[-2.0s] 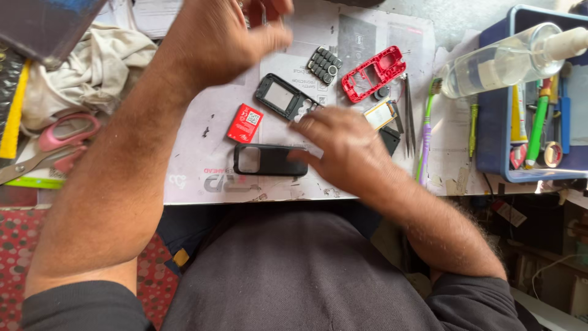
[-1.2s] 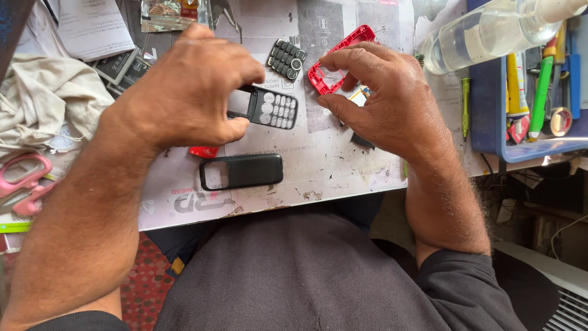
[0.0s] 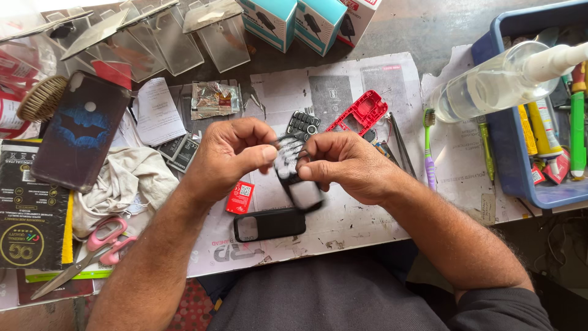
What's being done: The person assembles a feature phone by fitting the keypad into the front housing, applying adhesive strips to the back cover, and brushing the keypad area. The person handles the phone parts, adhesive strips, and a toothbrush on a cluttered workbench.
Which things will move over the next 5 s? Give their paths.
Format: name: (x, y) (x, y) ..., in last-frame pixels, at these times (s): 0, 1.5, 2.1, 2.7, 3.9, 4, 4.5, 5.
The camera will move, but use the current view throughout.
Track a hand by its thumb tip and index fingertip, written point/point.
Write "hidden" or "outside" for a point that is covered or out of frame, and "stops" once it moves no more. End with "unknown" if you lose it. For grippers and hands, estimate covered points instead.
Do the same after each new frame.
black phone front housing: (298, 173) (301, 178) (300, 175) (295, 158) (303, 164) (311, 168) (311, 168) (302, 164)
left hand: (273, 150)/(278, 148) (286, 155)/(276, 152) (275, 147)/(275, 139) (292, 154)/(291, 145) (310, 174)/(308, 159) (306, 176)/(307, 164) (301, 168)/(302, 157) (273, 150)/(275, 150)
right hand: (304, 171)/(305, 172) (297, 165)/(299, 173) (300, 159)/(302, 172) (298, 145)/(304, 137) (324, 137)/(329, 136) (332, 122)/(331, 133) (320, 143)/(308, 140) (309, 158)/(306, 152)

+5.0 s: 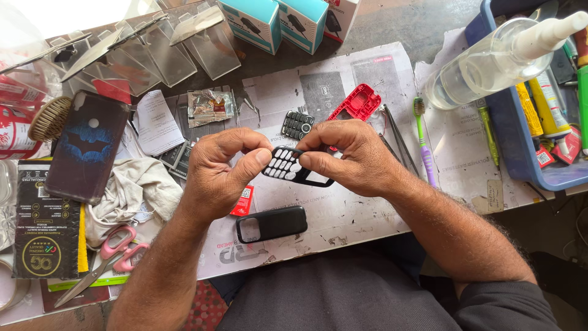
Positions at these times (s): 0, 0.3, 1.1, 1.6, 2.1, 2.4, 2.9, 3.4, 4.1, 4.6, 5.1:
black phone front housing: (298, 167) (298, 168) (294, 132) (300, 119) (284, 162) (285, 165) (289, 174) (274, 156) (267, 155) (276, 180) (271, 185)
green and purple toothbrush: (426, 147) (426, 147) (426, 147) (426, 147) (426, 147) (426, 147) (426, 147) (426, 147) (444, 152) (351, 143) (327, 168)
left hand: (267, 156)/(269, 156) (269, 160)/(268, 162) (260, 143)/(271, 142) (259, 151)/(264, 147) (271, 154)/(274, 157) (272, 156)/(275, 159) (260, 139)/(253, 153) (280, 151)/(300, 131) (258, 133)/(295, 137) (271, 168)/(309, 135) (232, 159)/(311, 138)
right hand: (304, 162)/(301, 156) (299, 165)/(299, 159) (293, 155)/(290, 152) (324, 117)/(332, 74) (305, 146)/(297, 122) (308, 134)/(296, 128) (305, 137)/(297, 135) (296, 128)/(297, 124) (441, 162)/(456, 159) (357, 155)/(355, 147) (344, 178)/(338, 174)

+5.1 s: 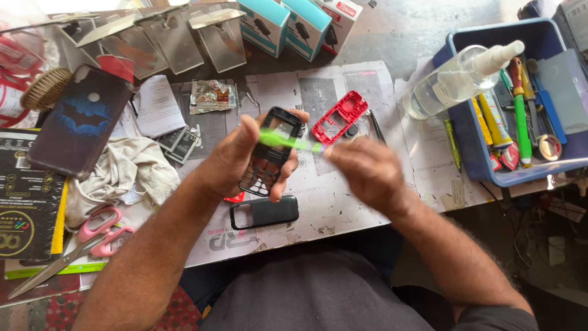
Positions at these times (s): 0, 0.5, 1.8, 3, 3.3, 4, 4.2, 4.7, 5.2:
black phone front housing: (270, 153) (267, 150) (272, 150) (262, 132) (261, 137) (265, 134) (270, 137) (286, 148) (286, 157)
green and purple toothbrush: (319, 148) (342, 152) (342, 138) (381, 125) (340, 139) (421, 152) (424, 151) (431, 144) (431, 144)
left hand: (242, 117)/(306, 118) (236, 114)/(300, 117) (255, 128)/(303, 112) (290, 141)/(274, 132) (295, 143)/(259, 128) (297, 147)/(266, 125) (296, 150)/(272, 127) (287, 157)/(294, 127) (266, 121)/(279, 115)
right hand: (333, 158)/(330, 151) (353, 156)/(345, 150) (350, 150)/(349, 142) (380, 136)/(385, 129) (349, 151)/(346, 141) (427, 164)/(431, 153) (426, 163)/(435, 153) (310, 142)/(307, 124) (305, 149)/(304, 133)

